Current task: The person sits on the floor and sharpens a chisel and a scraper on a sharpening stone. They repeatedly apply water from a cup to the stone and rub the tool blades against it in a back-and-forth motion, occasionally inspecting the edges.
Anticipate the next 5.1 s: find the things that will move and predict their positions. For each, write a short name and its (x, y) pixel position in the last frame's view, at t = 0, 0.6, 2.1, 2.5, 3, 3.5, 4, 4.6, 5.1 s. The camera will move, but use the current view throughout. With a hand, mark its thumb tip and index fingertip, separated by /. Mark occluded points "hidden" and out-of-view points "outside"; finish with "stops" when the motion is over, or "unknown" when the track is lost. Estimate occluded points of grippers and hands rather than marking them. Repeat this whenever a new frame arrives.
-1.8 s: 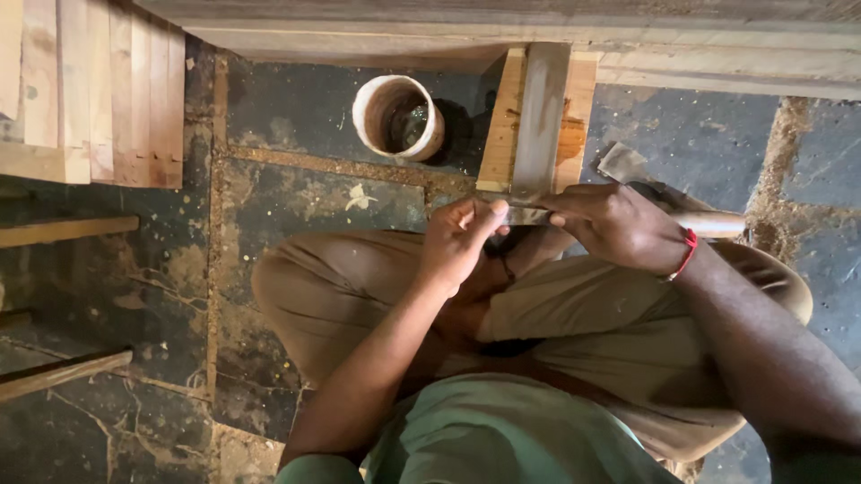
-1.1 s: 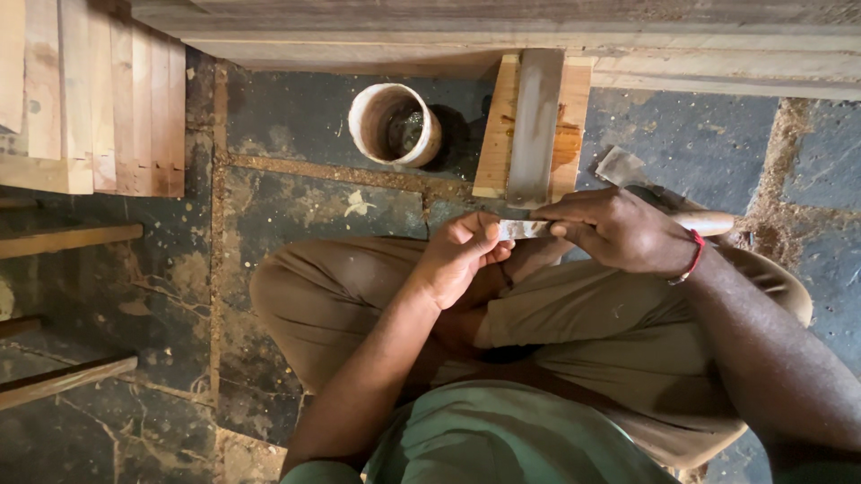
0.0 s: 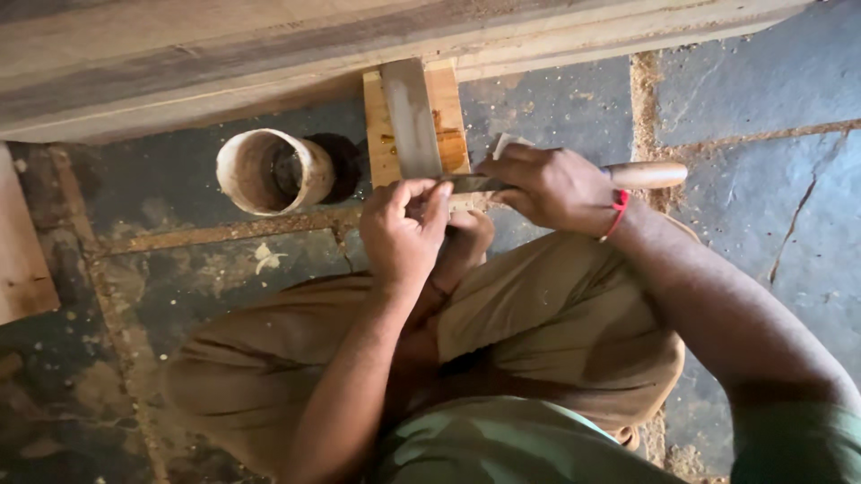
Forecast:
narrow chisel with wooden handle and blue collar: (562, 179) (581, 161) (623, 132) stops
wide-bladed scraper with dark handle: (545, 168) (545, 168) (573, 163) (581, 157) (579, 163) (567, 169) (499, 148) (499, 168) (510, 161)
white plastic cup: (274, 172) (274, 172) (319, 170) (330, 148) (354, 140) (328, 144) (270, 172) stops
left hand: (444, 185)/(432, 187) (444, 159)/(436, 159) (334, 209)/(265, 142) (359, 210)/(320, 113) (357, 181)/(390, 101) (359, 189)/(279, 128) (331, 230)/(260, 215) (515, 159)/(489, 147) (525, 127)/(504, 145)
right hand: (497, 202)/(478, 165) (506, 176)/(482, 141) (585, 182)/(588, 165) (599, 178)/(611, 160) (593, 187)/(603, 155) (589, 206)/(586, 154) (532, 171)/(523, 125) (523, 161)/(517, 130) (529, 176)/(532, 162)

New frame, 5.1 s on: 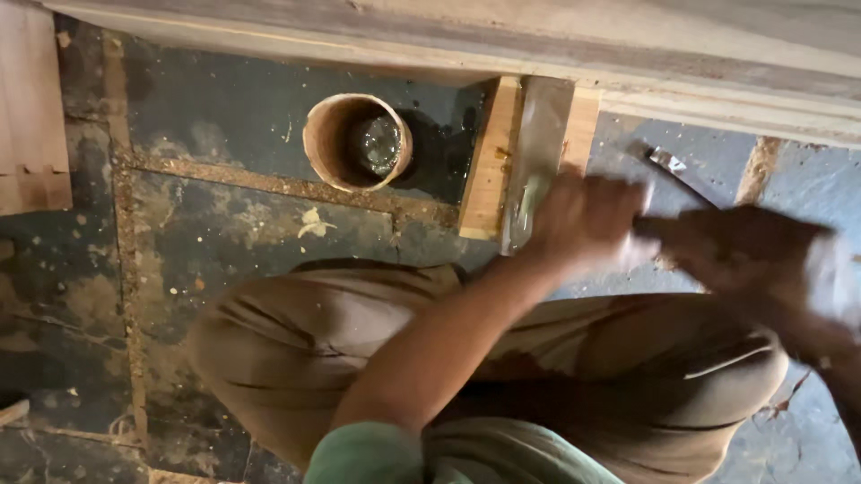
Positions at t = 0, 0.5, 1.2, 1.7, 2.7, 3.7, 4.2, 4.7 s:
wide-bladed scraper with dark handle: (632, 225) (632, 201) (625, 134) (632, 134) (644, 155) (636, 138) (636, 146) (632, 148)
left hand: (667, 200)/(626, 204) (641, 223)/(622, 178) (638, 141)/(619, 117) (643, 136)/(627, 113) (649, 171)/(642, 127) (655, 160)/(640, 110) (650, 165)/(636, 117) (646, 174)/(622, 127)
right hand: (656, 252)/(660, 236) (662, 237)/(647, 204) (672, 157)/(676, 129) (685, 161)/(681, 137) (694, 200)/(722, 158) (692, 167)/(707, 130) (686, 187)/(686, 165) (678, 186)/(690, 153)

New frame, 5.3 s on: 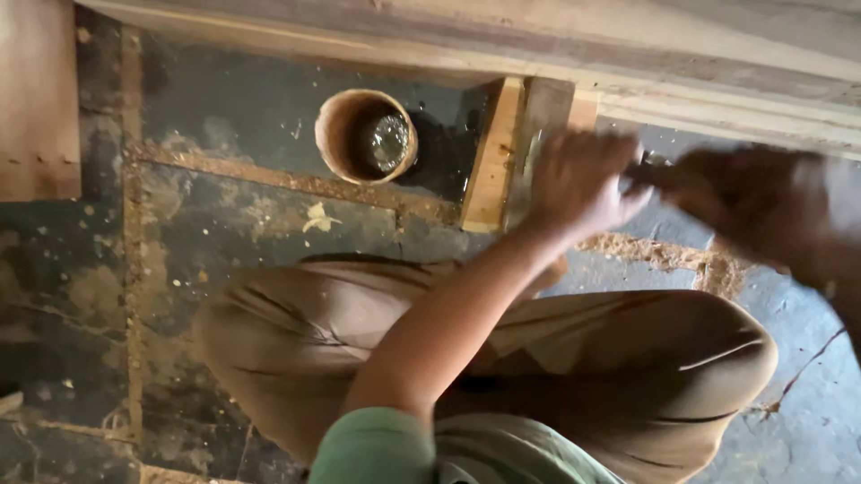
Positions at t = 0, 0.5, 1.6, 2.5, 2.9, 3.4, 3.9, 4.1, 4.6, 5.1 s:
wide-bladed scraper with dark handle: (632, 171) (616, 172) (614, 204) (647, 155) (641, 132) (630, 162) (626, 152) (623, 179) (625, 188) (632, 153)
left hand: (656, 179)/(628, 169) (628, 177)/(609, 154) (632, 218)/(605, 190) (672, 189)/(662, 125) (681, 157)/(683, 110) (639, 200)/(636, 183) (648, 209)/(642, 168) (635, 198)/(633, 167) (631, 205)/(638, 179) (653, 180)/(647, 146)
right hand: (672, 184)/(660, 174) (664, 211)/(670, 184) (639, 246)/(644, 209) (661, 195)/(669, 175) (643, 192)/(652, 177) (649, 206)/(660, 193) (653, 222)/(668, 213) (688, 309)/(673, 286) (645, 226)/(641, 205) (669, 184)/(671, 166)

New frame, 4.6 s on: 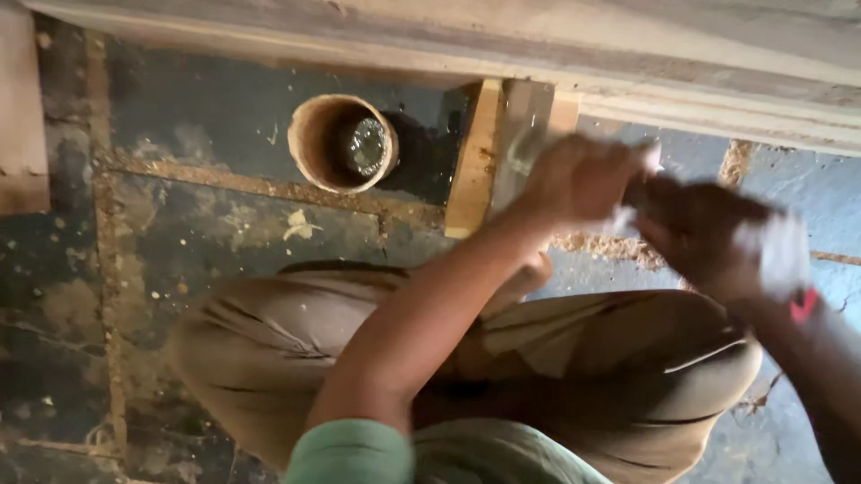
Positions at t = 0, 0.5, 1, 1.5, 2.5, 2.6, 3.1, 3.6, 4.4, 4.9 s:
wide-bladed scraper with dark handle: (622, 183) (629, 145) (632, 137) (628, 161) (650, 152) (641, 202) (636, 212) (632, 218) (620, 146) (618, 122)
left hand: (629, 198)/(636, 171) (651, 173)/(644, 137) (670, 170)/(657, 122) (640, 180)/(635, 158) (686, 175)/(674, 140) (670, 222)/(652, 200) (662, 230)/(662, 202) (650, 219)/(646, 214) (660, 164)/(641, 138) (666, 164)/(642, 147)
right hand: (642, 224)/(637, 202) (667, 178)/(669, 159) (671, 178)/(667, 154) (672, 197)/(667, 175) (685, 182)/(690, 144) (674, 225)/(673, 190) (667, 242)/(669, 214) (653, 276)/(660, 250) (641, 202)/(643, 184) (647, 169)/(647, 157)

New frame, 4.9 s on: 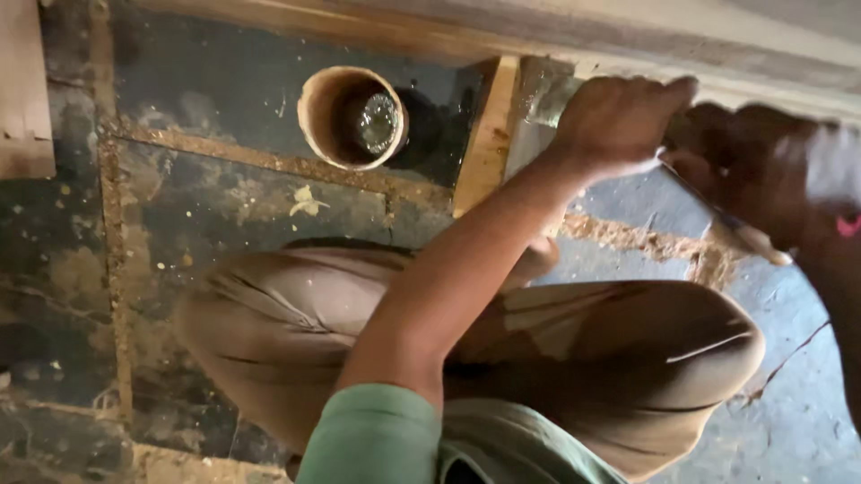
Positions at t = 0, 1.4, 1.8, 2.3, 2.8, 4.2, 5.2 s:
wide-bladed scraper with dark handle: (643, 121) (632, 228) (629, 252) (626, 250) (634, 261) (650, 148) (649, 140)
left hand: (692, 165)/(665, 148) (651, 231)/(659, 196) (655, 265)/(663, 210) (643, 249)/(645, 225) (631, 285)/(652, 232) (660, 172)/(666, 133) (679, 160)/(683, 107)
right hand: (673, 170)/(672, 158) (656, 240)/(665, 224) (653, 243)/(664, 228) (651, 272)/(646, 233) (662, 294)/(661, 259) (671, 203)/(699, 166) (688, 187)/(698, 156)

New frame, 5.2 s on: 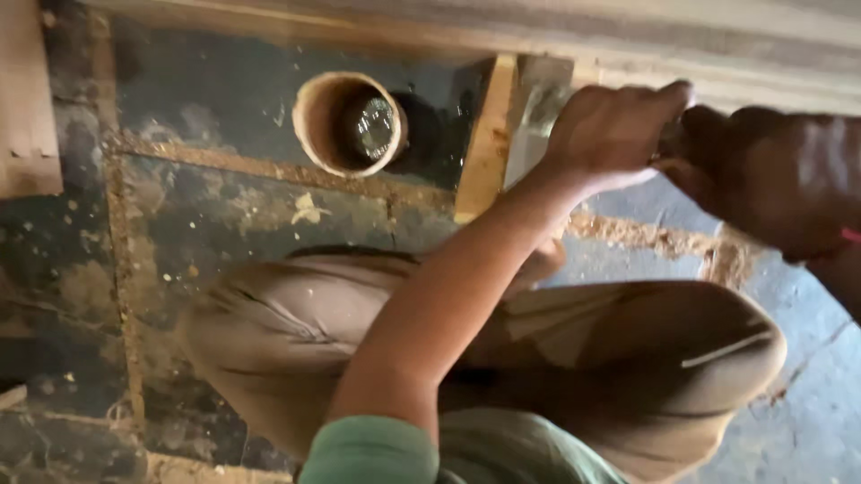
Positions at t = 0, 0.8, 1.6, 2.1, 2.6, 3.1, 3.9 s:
wide-bladed scraper with dark handle: (643, 132) (629, 219) (633, 168) (634, 168) (624, 152) (631, 163) (627, 191)
left hand: (674, 151)/(678, 96) (662, 218)/(658, 189) (654, 201)/(644, 168) (661, 189)/(676, 156) (653, 160)/(659, 134) (679, 183)/(656, 162) (647, 206)/(657, 164)
right hand: (683, 181)/(693, 148) (637, 272)/(649, 235) (671, 222)/(692, 195) (664, 209)/(673, 196) (659, 197)/(671, 172) (660, 214)/(675, 193) (658, 222)/(674, 206)

